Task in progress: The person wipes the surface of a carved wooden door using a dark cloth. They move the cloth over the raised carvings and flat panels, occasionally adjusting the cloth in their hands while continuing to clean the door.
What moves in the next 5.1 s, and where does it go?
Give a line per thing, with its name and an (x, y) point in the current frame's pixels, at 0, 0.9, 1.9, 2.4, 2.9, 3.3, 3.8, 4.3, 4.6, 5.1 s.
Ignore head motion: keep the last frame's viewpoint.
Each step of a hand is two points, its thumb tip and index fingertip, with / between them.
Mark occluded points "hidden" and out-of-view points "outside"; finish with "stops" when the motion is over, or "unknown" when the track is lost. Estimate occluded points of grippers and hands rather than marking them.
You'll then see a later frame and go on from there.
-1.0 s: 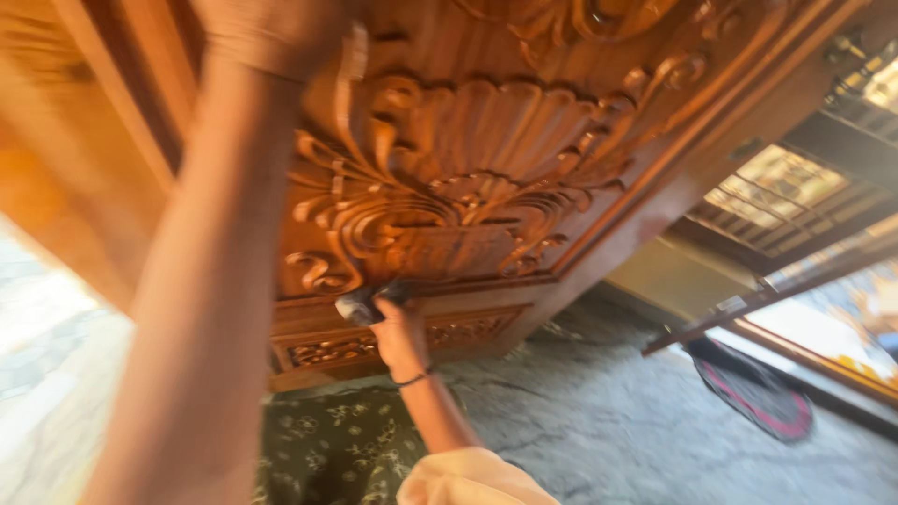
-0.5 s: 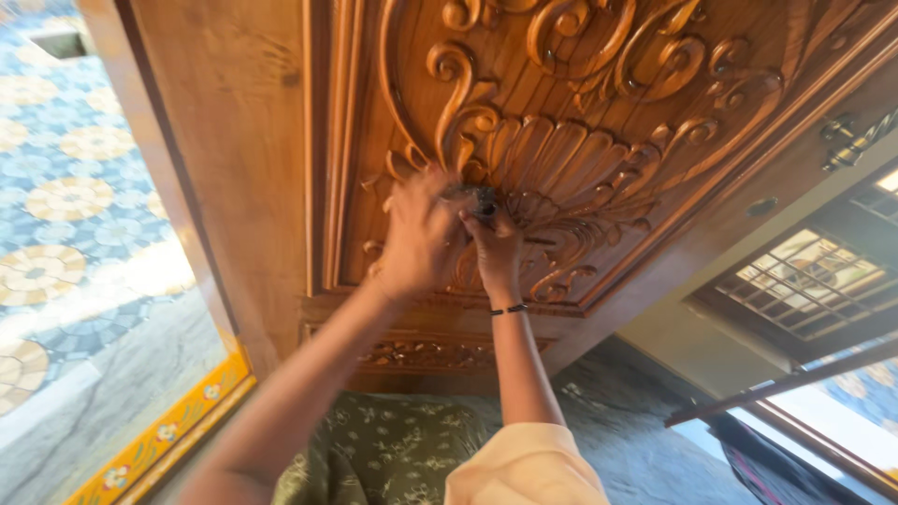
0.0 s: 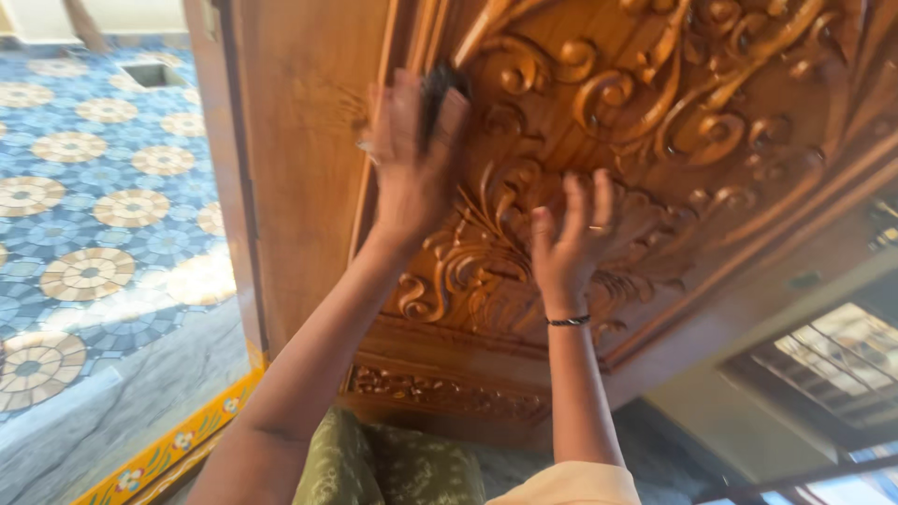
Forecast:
dark grey cloth: (439, 93) (335, 276) (321, 158) (328, 310) (303, 330) (398, 359) (382, 286) (418, 312) (417, 200) (495, 179)
left hand: (456, 156)/(460, 110) (340, 301)/(347, 274) (336, 170)/(333, 147) (328, 320)/(321, 307) (299, 344)/(303, 330) (406, 378)/(407, 357) (373, 289)/(376, 274) (426, 335)/(445, 321) (419, 221)/(419, 198) (487, 210)/(522, 203)
right hand: (540, 208)/(571, 181) (507, 216)/(532, 185) (512, 213)/(535, 182) (508, 218)/(532, 187) (511, 220)/(532, 189) stops

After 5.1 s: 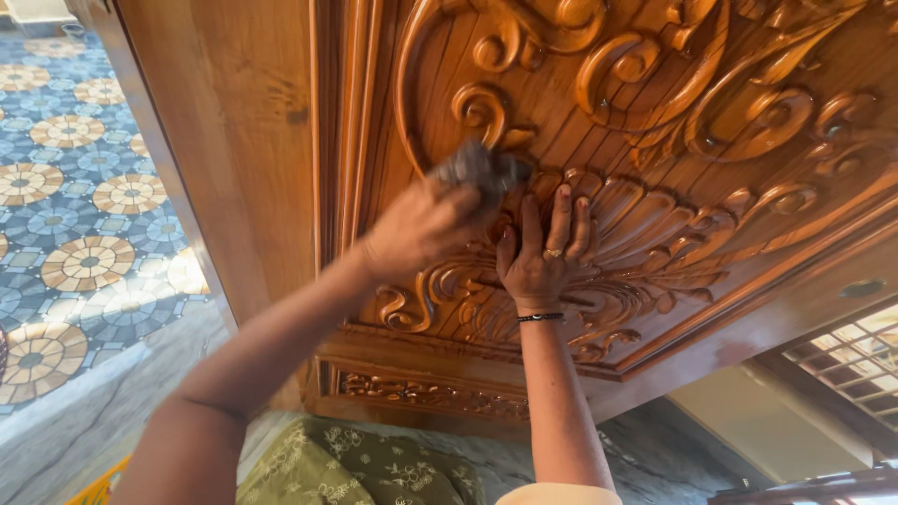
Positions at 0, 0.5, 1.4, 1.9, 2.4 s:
dark grey cloth: (481, 174) (649, 140) hidden hidden outside
left hand: (472, 211)/(513, 204) (580, 185)/(620, 184) (811, 278)/(862, 276) outside (465, 49)/(516, 23)
right hand: (510, 225)/(530, 192) (517, 226)/(538, 200) (531, 232)/(552, 202) (531, 232)/(558, 205) (523, 228)/(543, 194)

